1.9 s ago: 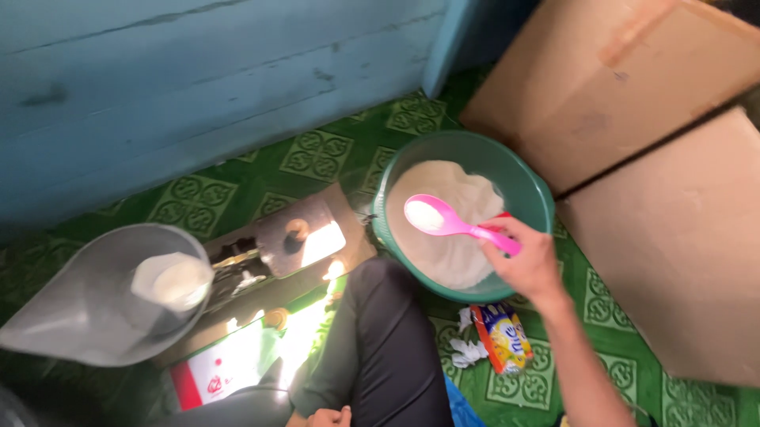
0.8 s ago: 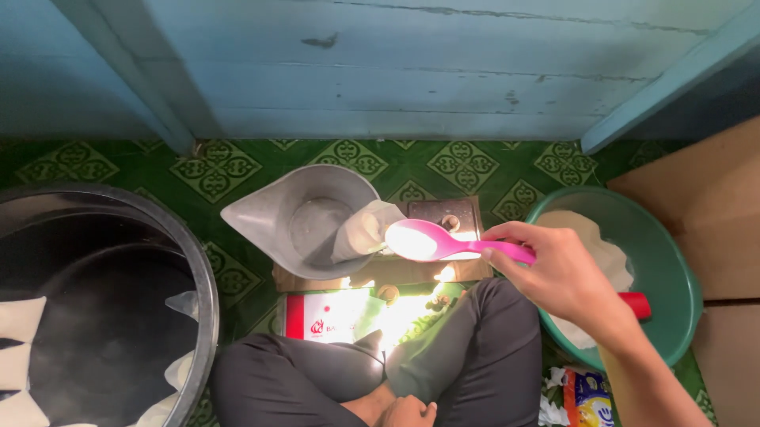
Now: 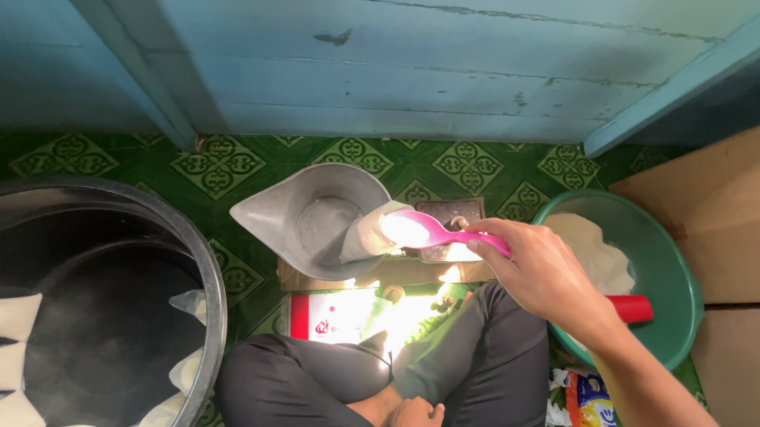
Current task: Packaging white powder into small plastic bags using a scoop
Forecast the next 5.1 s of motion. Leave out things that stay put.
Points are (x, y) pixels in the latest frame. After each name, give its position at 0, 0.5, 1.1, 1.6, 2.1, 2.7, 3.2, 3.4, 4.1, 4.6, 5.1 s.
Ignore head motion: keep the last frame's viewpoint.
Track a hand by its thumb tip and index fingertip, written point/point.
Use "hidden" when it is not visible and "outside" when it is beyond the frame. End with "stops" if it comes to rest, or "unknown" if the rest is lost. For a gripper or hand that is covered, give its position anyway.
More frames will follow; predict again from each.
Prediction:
pink plastic spoon: (436, 234) (421, 226) (411, 221) (407, 224) (407, 224) (401, 225) (407, 227) (407, 228) (458, 221) (619, 259) (605, 299)
left hand: (442, 405)/(422, 415) (443, 404)/(422, 417) (441, 404)/(419, 419) (441, 404)/(420, 417) (441, 404)/(420, 418) (440, 404)/(420, 422) (439, 404)/(417, 420) (440, 404)/(418, 420) (443, 402)/outside (447, 402)/outside (446, 402)/outside
right hand: (473, 240)/(465, 235) (450, 231)/(449, 230) (439, 219)/(438, 219) (436, 221)/(432, 216) (433, 229)/(428, 216) (427, 234)/(419, 215) (434, 238)/(426, 219) (433, 239)/(425, 224) (498, 245)/(488, 226) (640, 294)/(642, 282) (614, 328)/(616, 320)

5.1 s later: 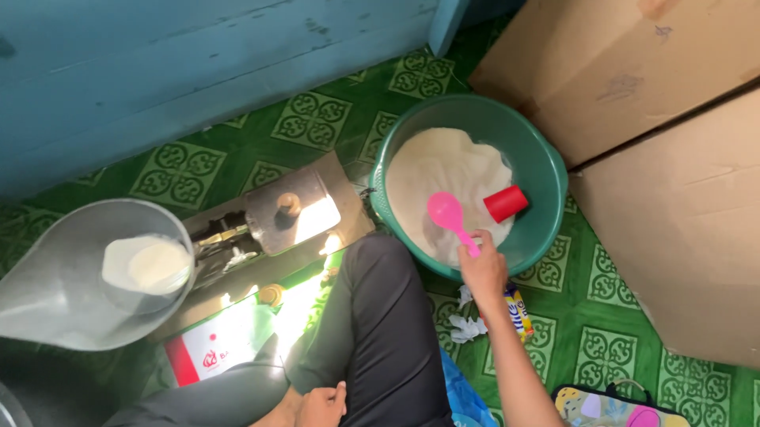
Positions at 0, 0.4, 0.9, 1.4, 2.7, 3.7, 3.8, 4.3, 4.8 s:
pink plastic spoon: (452, 221) (452, 205) (440, 209) (440, 210) (445, 222) (468, 219) (468, 218) (436, 208) (278, 235)
right hand: (466, 248)/(470, 236) (464, 236)/(462, 219) (455, 238)/(449, 229) (460, 235)/(451, 225) (466, 240)/(462, 242) (481, 243)/(482, 235) (482, 241)/(483, 233) (463, 234)/(464, 217) (318, 249)/(317, 229)

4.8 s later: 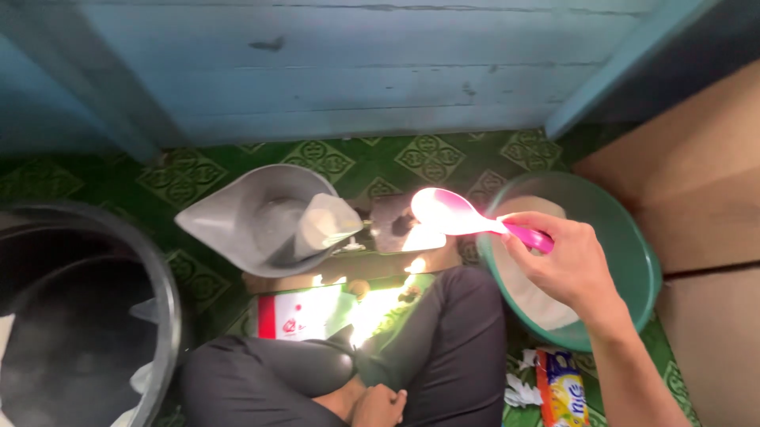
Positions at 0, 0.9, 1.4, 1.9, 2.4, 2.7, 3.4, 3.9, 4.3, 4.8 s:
pink plastic spoon: (473, 221) (340, 220) (329, 219) (321, 218) (316, 217) (322, 217) (316, 222) (393, 215) (526, 237) (549, 273)
left hand: (403, 390)/(399, 420) (400, 390)/(378, 410) (400, 391)/(377, 408) (399, 391)/(376, 406) (399, 391)/(377, 410) (398, 391)/(374, 408) (394, 389)/(381, 420) (396, 387)/(390, 423) (402, 388)/(398, 420) (409, 387)/(405, 419)
right hand: (508, 239)/(503, 226) (373, 222)/(368, 217) (358, 219)/(358, 216) (350, 218)/(352, 214) (339, 216)/(344, 208) (343, 218)/(345, 207) (341, 233)/(337, 221) (425, 236)/(419, 217) (545, 267)/(544, 257) (555, 301)/(559, 289)

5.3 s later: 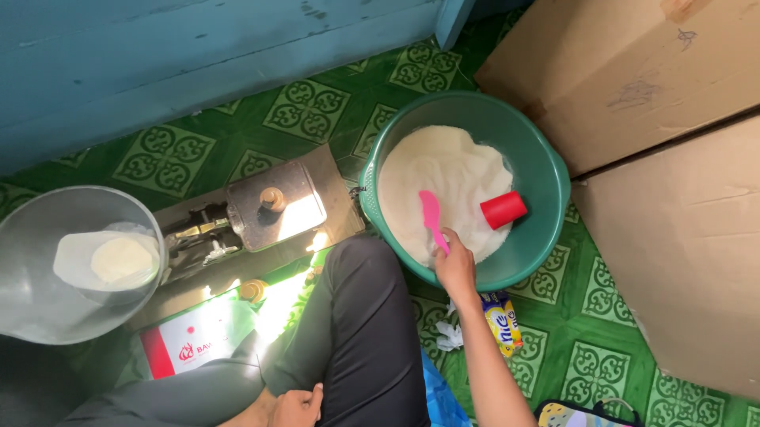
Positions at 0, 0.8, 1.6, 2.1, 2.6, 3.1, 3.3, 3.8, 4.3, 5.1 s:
pink plastic spoon: (432, 221) (436, 231) (436, 234) (439, 235) (443, 235) (421, 234) (399, 232) (244, 250) (74, 284) (36, 283)
left hand: (319, 385)/(317, 420) (319, 387)/(310, 422) (319, 387)/(316, 424) (319, 387)/(316, 423) (319, 386)/(314, 424) (316, 388)/(314, 424) (313, 390)/outside (304, 395)/outside (299, 398)/outside (297, 397)/outside
right hand: (443, 249)/(441, 230) (447, 256)/(449, 246) (447, 260)/(449, 249) (451, 263)/(454, 249) (455, 264)/(458, 250) (442, 263)/(447, 243) (427, 263)/(431, 238) (288, 271)/(281, 253) (115, 293)/(112, 272) (59, 288)/(68, 265)

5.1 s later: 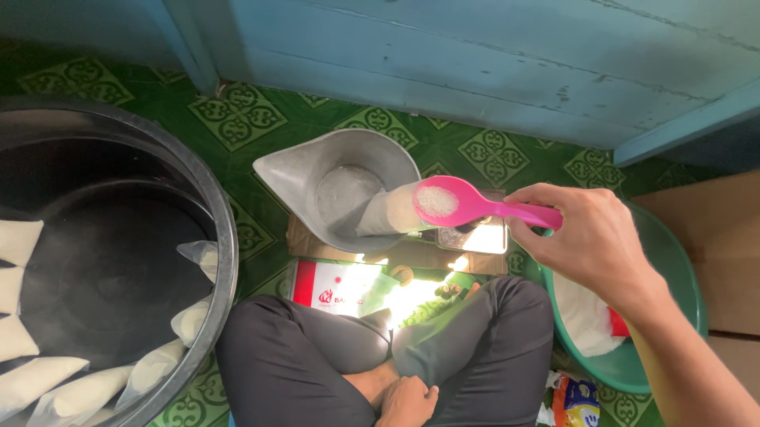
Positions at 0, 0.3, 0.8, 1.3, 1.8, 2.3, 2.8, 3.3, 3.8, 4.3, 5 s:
pink plastic spoon: (477, 206) (473, 206) (456, 208) (445, 208) (443, 209) (441, 208) (445, 209) stops
right hand: (517, 221)/(509, 207) (510, 220)/(503, 205) (493, 220)/(488, 203) (475, 220)/(474, 203) (471, 219)/(469, 204) (475, 222)/(471, 205) (479, 221)/(473, 209) (481, 223)/(474, 209) (484, 217)/(479, 207) (484, 209)/(480, 210) (484, 206)/(504, 247)

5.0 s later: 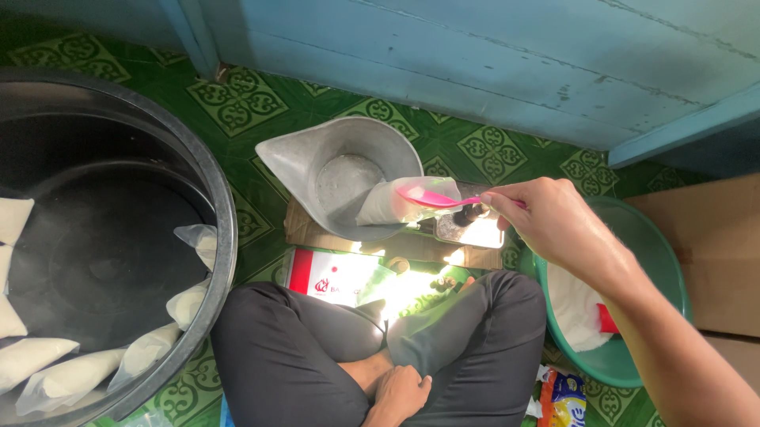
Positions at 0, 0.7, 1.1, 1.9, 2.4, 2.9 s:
pink plastic spoon: (449, 200) (446, 198) (442, 198) (535, 208) (629, 260) (612, 310)
left hand: (431, 375)/(410, 399) (430, 378)/(407, 395) (429, 377)/(407, 399) (433, 377)/(420, 410) (436, 378)/(428, 409) (435, 377)/(426, 406)
right hand: (489, 194)/(506, 234) (470, 215)/(466, 193) (471, 220)/(469, 207) (564, 245)/(569, 218) (641, 298)/(634, 292) (619, 350)/(613, 333)

